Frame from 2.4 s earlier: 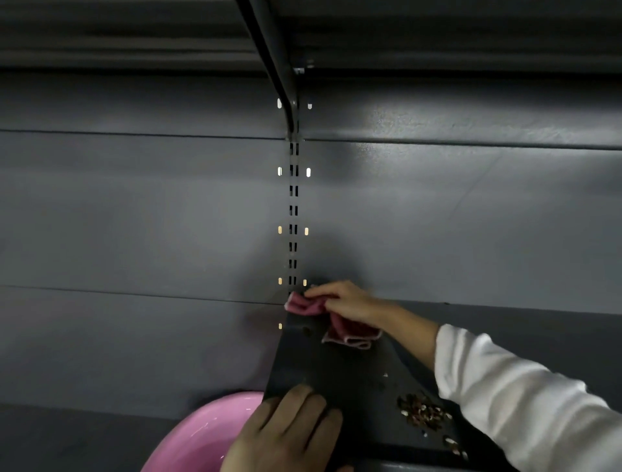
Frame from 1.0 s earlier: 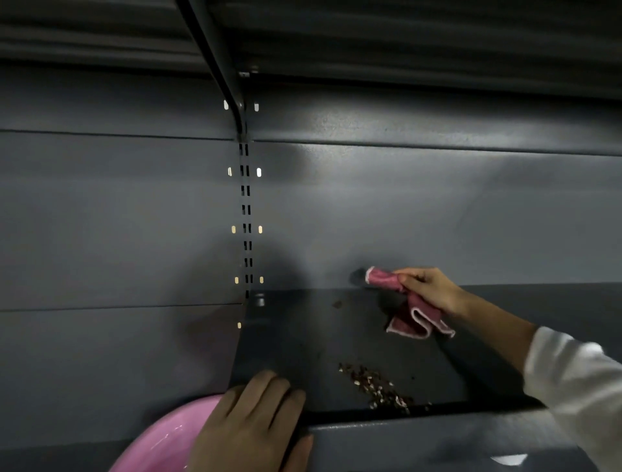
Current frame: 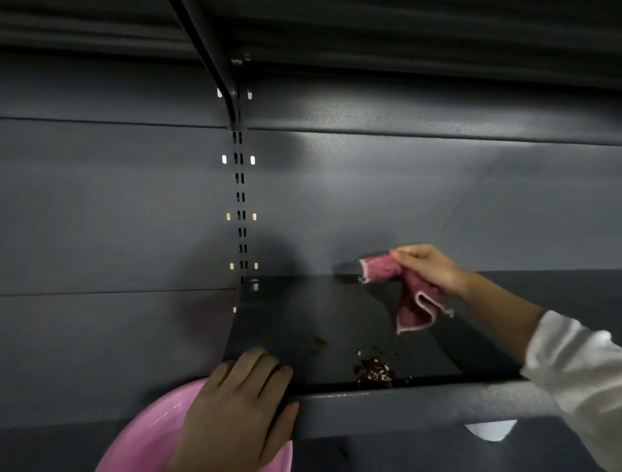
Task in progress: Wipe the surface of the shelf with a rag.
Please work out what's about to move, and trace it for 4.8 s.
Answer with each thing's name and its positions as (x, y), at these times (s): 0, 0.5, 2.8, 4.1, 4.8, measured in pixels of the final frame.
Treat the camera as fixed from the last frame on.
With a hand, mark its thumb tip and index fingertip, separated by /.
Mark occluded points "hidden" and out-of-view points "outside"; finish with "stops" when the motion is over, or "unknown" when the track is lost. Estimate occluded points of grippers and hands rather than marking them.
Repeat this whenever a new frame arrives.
pink rag: (408, 288) (439, 323) (329, 338) (370, 282) (331, 300)
left hand: (296, 381)/(283, 375) (299, 383)/(288, 371) (258, 371)/(267, 395) (257, 378)/(278, 381) (259, 378)/(276, 381)
right hand: (390, 255)/(383, 263) (435, 339)/(419, 305) (345, 337)/(310, 332) (376, 275)/(359, 271) (330, 293)/(305, 283)

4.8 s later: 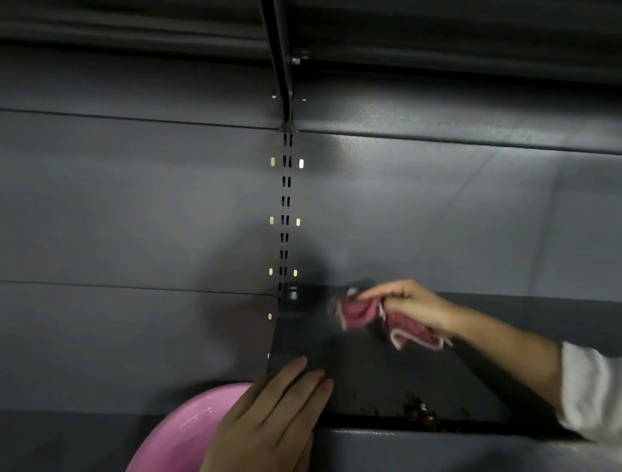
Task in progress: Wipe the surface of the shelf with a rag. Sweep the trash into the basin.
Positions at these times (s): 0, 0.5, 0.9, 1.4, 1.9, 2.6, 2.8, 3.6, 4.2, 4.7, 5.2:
pink rag: (381, 318) (322, 314) (369, 398) (499, 346) (384, 373) (392, 374) (372, 373) (359, 358) (436, 365) (433, 360) (433, 369)
pink plastic basin: (183, 438) (183, 438) (183, 438) (183, 438) (183, 438) (183, 438) (183, 438) (183, 438) outside outside (225, 466)
pile of brown debris: (420, 413) (420, 413) (420, 413) (420, 413) (396, 409) (398, 409) (378, 407) (387, 407) stops
left hand: (311, 404)/(322, 405) (308, 403)/(328, 378) (313, 406)/(315, 369) (312, 409)/(321, 370) (310, 408)/(318, 372) (311, 410)/(318, 379) (307, 430)/(316, 380) (296, 436)/(309, 362) outside outside/(140, 470) (115, 460)/(128, 450)
right hand: (379, 311)/(352, 297) (334, 306)/(309, 304) (350, 374)/(327, 392) (517, 355)/(498, 337) (404, 376)/(379, 358) (407, 378)/(386, 358) (390, 380)/(364, 359) (367, 337)/(337, 339) (456, 366)/(426, 350) (461, 365)/(431, 349) (450, 376)/(427, 353)

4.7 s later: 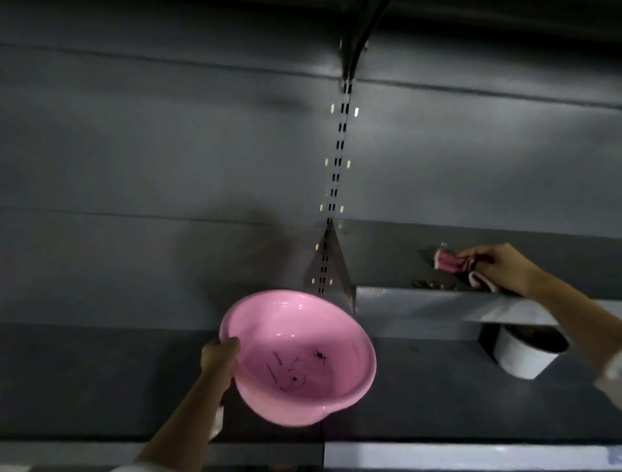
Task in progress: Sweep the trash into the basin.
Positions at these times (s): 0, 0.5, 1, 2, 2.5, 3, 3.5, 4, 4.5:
pink rag: (461, 265) (462, 268) (394, 266) (425, 263) (320, 282) (443, 243) (343, 240) (446, 236) (419, 259)
pink plastic basin: (298, 357) (316, 331) (332, 337) (343, 338) (353, 340) (344, 329) (336, 321) (359, 337) (365, 349)
pile of brown debris: (433, 285) (433, 285) (402, 284) (332, 357) (341, 361) (335, 350) (325, 344) (346, 358) (350, 367)
left hand: (236, 349)/(235, 350) (237, 328)/(242, 324) (256, 327)/(256, 321) (268, 314)/(268, 307) (280, 315)/(282, 310) (276, 309)/(277, 306) (273, 304)/(275, 299) (289, 308)/(293, 305) (295, 315)/(298, 311)
right hand: (482, 265)/(459, 257) (476, 270)/(458, 259) (405, 270)/(391, 258) (432, 261)/(423, 253) (331, 278)/(320, 273) (440, 238)/(443, 237) (353, 237)/(332, 232) (452, 228)/(441, 216) (419, 269)/(421, 269)

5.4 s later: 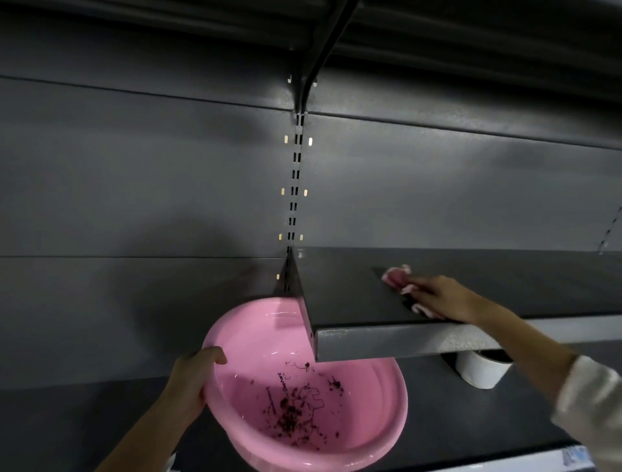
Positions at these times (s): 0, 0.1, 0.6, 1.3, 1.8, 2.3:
pink rag: (402, 285) (365, 291) (263, 322) (228, 388) (239, 415) (233, 416)
pink plastic basin: (304, 387) (305, 388) (290, 391) (235, 429) (233, 431) (234, 421)
pile of brown debris: (292, 415) (293, 417) (278, 415) (225, 458) stops
left hand: (226, 364)/(226, 354) (228, 365)/(228, 355) (209, 368)/(207, 359) (159, 434)/(161, 431) (157, 426)/(138, 417) (217, 409)/(220, 406)
right hand: (409, 290)/(396, 276) (373, 294)/(358, 282) (281, 309)/(263, 311) (231, 378)/(214, 365) (233, 395)/(224, 390) (242, 418)/(237, 398)

